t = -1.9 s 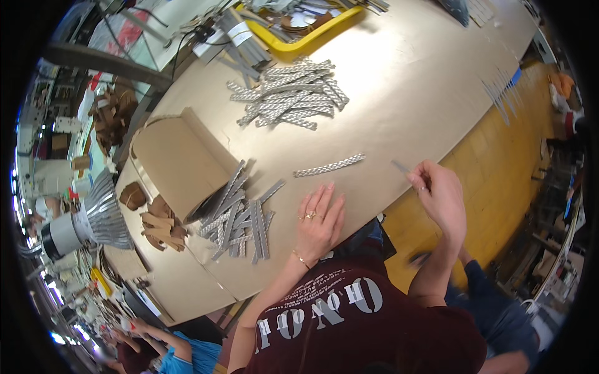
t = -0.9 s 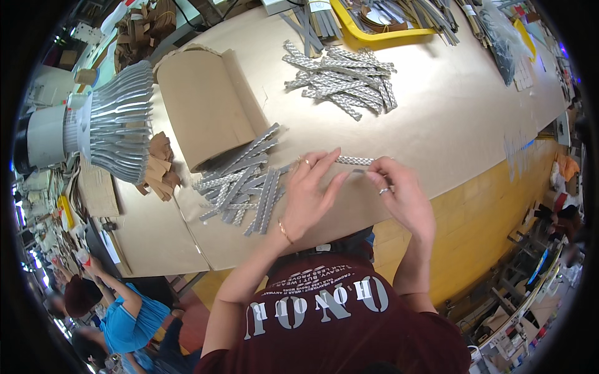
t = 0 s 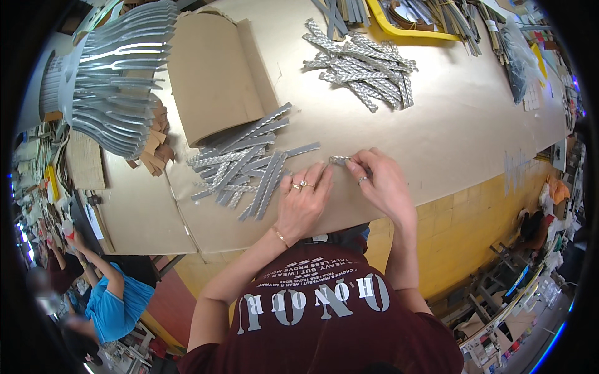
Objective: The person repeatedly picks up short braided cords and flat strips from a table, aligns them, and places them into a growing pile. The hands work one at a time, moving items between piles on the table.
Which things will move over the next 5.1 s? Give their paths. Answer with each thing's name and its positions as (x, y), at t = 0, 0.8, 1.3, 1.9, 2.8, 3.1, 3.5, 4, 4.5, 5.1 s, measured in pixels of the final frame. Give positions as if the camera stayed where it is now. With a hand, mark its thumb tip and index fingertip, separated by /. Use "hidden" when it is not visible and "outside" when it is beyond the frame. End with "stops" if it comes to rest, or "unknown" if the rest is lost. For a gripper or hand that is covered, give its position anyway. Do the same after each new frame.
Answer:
left hand: (327, 186)/(328, 168) (328, 186)/(332, 166) (327, 184)/(331, 161) (325, 184)/(328, 159) (344, 194)/(343, 159) (343, 193)/(348, 161) (339, 190)/(361, 162) (340, 189)/(362, 163) (345, 192)/(365, 166) (354, 195)/(371, 168)
right hand: (353, 163)/(356, 164) (346, 160)/(352, 161) (355, 159)/(361, 163) (360, 161)/(363, 165) (376, 171)/(378, 175) (374, 170)/(378, 175) (385, 173)/(388, 178) (387, 178)/(389, 183) (390, 177)/(394, 184) (393, 180)/(393, 184)

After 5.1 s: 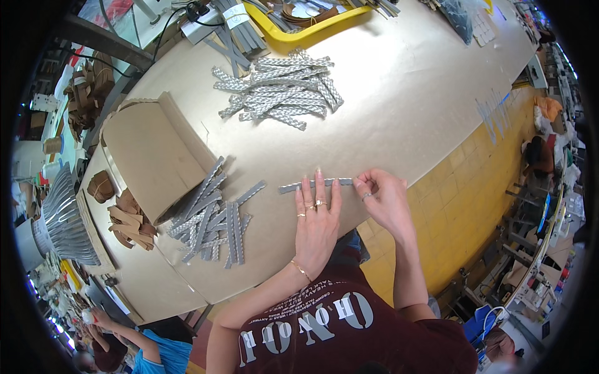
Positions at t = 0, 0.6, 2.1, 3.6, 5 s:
left hand: (326, 210)/(332, 180) (326, 211)/(339, 180) (230, 226)/(223, 220) (325, 214)/(311, 181) (330, 217)/(318, 183)
right hand: (358, 183)/(360, 186) (357, 185)/(361, 186) (306, 93)/(304, 80) (485, 116)/(482, 129) (411, 126)/(422, 118)

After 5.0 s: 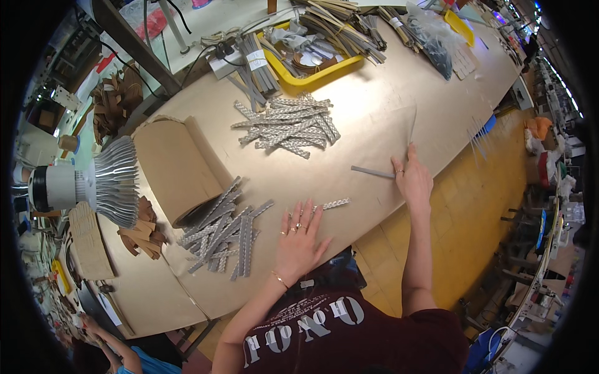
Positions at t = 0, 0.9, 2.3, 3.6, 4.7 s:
flat gray strip: (376, 173) (387, 171) (321, 210) stops
flat gray strip: (412, 131) (386, 159) stops
flat gray strip: (413, 127) (389, 156) stops
left hand: (329, 239)/(318, 207) (329, 241)/(319, 208) (307, 237)/(294, 215) (308, 235)/(294, 211) (318, 244)/(307, 213)
right hand: (399, 157)/(408, 150) (401, 153)/(419, 153) (307, 209)/(308, 207) (312, 210)/(321, 210) (317, 209)/(324, 210)

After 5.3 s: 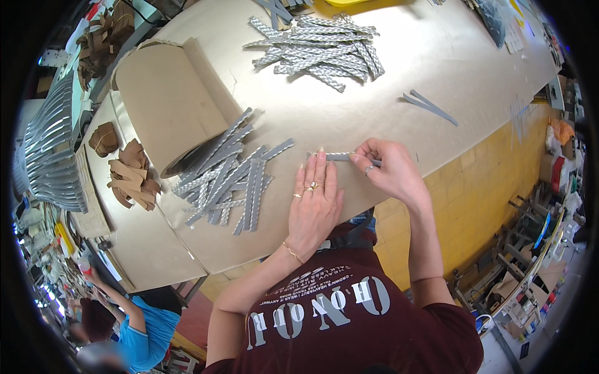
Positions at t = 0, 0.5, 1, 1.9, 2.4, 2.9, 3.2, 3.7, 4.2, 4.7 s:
left hand: (338, 192)/(328, 161) (336, 187)/(335, 156) (333, 186)/(337, 155) (332, 180)/(353, 152) (339, 178)/(361, 151) unknown
right hand: (357, 157)/(361, 159) (355, 154)/(359, 156) (368, 156)/(373, 160) (381, 155)/(382, 159) (378, 157)/(383, 160) (385, 157)/(387, 161) (385, 155)/(387, 161) (385, 179)/(384, 153) (386, 183)/(385, 151) (365, 109)/(363, 92)

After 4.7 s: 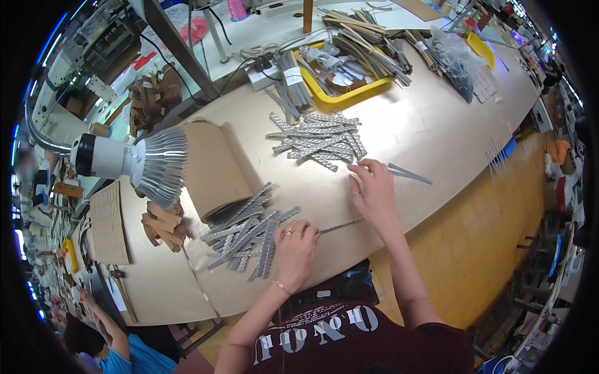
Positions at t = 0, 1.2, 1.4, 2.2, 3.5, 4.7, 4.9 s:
silver braided cord: hidden (350, 206) (349, 206) (325, 225) stops
flat gray strip: (408, 176) (408, 176) (406, 174) (362, 218) (336, 243) (334, 259) (345, 251)
flat gray strip: (411, 173) (411, 173) (409, 172) (365, 217) (356, 238) (399, 182) (400, 182)
left hand: (318, 237)/(315, 230) (342, 265)/(341, 238) (349, 237)/(348, 209) (331, 247)/(319, 219) (306, 251)/(303, 247) (322, 262)/(321, 260) (321, 255)/(319, 253)
right hand: (354, 183)/(352, 169) (382, 198)/(387, 184) (401, 176)/(404, 169) (351, 219)/(351, 214) (347, 227)/(342, 230) (394, 190)/(402, 174) (358, 233)/(358, 219)

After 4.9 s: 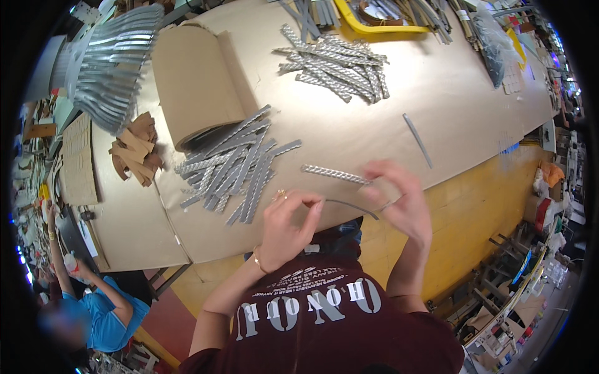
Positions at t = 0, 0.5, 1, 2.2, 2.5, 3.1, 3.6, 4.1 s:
silver braided cord: (337, 174) (327, 173) (325, 171) (335, 170) (335, 170) (344, 172) stops
flat gray strip: (348, 204) (337, 179) (333, 176) (340, 176) stops
left hand: (318, 204)/(317, 201) (305, 189)/(302, 172) (309, 192)/(305, 172) (310, 194)/(305, 168) (314, 198)/(310, 170) (327, 204)/(318, 171) (320, 201)/(333, 174) (318, 200)/(337, 176)
right hand: (366, 186)/(368, 170) (325, 175)/(330, 176) (323, 171)/(327, 172) (332, 174)/(339, 177) (331, 173)/(338, 177) (350, 179)/(355, 184) (349, 179)/(356, 186) (362, 184)/(366, 189)

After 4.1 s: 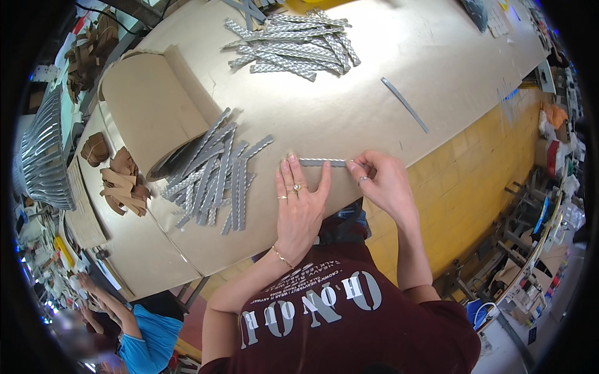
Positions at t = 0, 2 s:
silver braided cord: (327, 160) (307, 175)
flat gray strip: (327, 164) (308, 176)
left hand: (310, 190)/(324, 161) (307, 184)/(307, 172)
right hand: (352, 165)/(359, 168) (406, 369)/(413, 345)

